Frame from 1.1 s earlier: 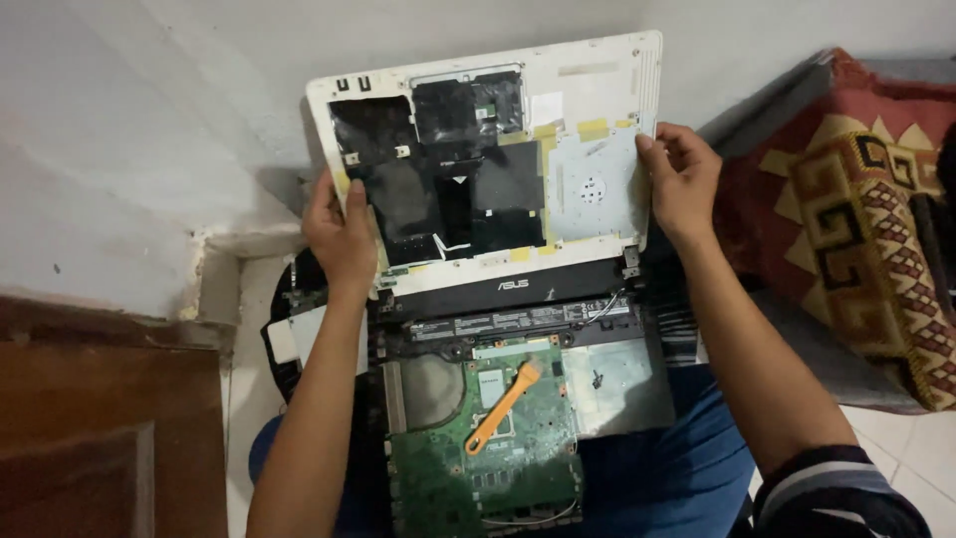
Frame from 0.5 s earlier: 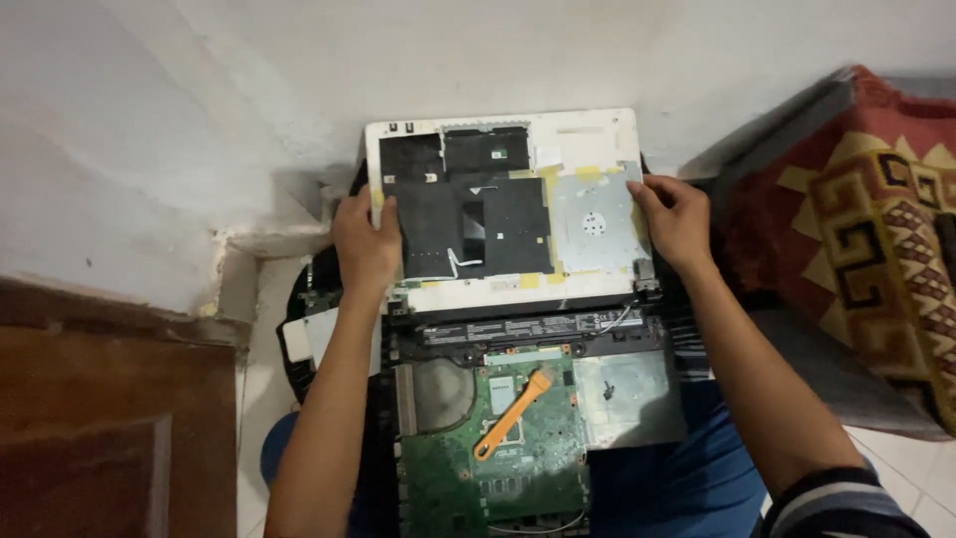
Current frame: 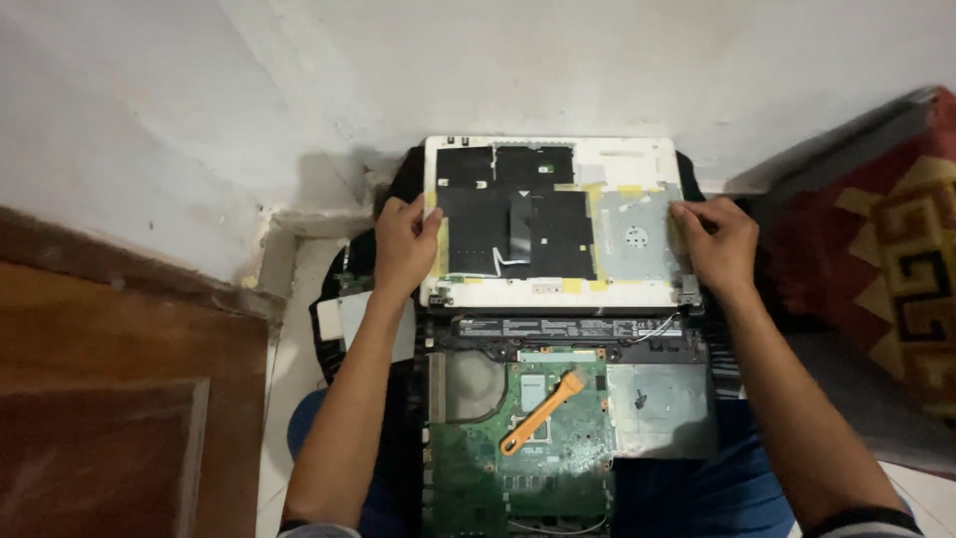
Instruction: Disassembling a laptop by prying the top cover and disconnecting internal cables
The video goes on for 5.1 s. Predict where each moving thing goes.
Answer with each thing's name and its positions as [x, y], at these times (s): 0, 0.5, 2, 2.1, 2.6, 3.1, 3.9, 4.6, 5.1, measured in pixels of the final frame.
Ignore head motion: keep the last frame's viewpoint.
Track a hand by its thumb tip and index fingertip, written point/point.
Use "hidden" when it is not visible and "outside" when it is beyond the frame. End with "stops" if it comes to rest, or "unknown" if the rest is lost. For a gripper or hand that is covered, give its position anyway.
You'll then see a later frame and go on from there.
left hand: [436, 210]/[422, 197] [436, 215]/[425, 196] [442, 257]/[426, 227] [445, 267]/[411, 228] [457, 454]/[451, 424] [631, 424]/[630, 417] [653, 408]/[644, 407] [655, 407]/[648, 406] [647, 403]/[644, 399]
right hand: [678, 206]/[680, 199] [683, 212]/[688, 201] [695, 285]/[707, 266] [710, 300]/[735, 277] [633, 412]/[641, 396] [701, 421]/[712, 404] [674, 408]/[677, 405] [670, 388]/[676, 390] [697, 361]/[700, 362]

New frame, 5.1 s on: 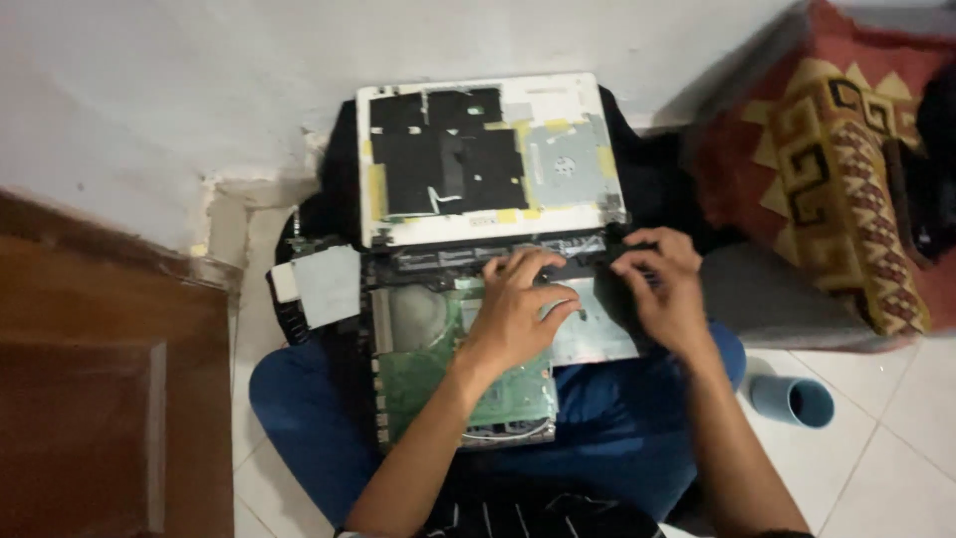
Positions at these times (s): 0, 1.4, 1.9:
left hand: [573, 307]/[570, 304] [311, 261]/[314, 259] [384, 189]/[385, 166]
right hand: [618, 266]/[620, 266] [419, 163]/[416, 153] [598, 251]/[598, 234]

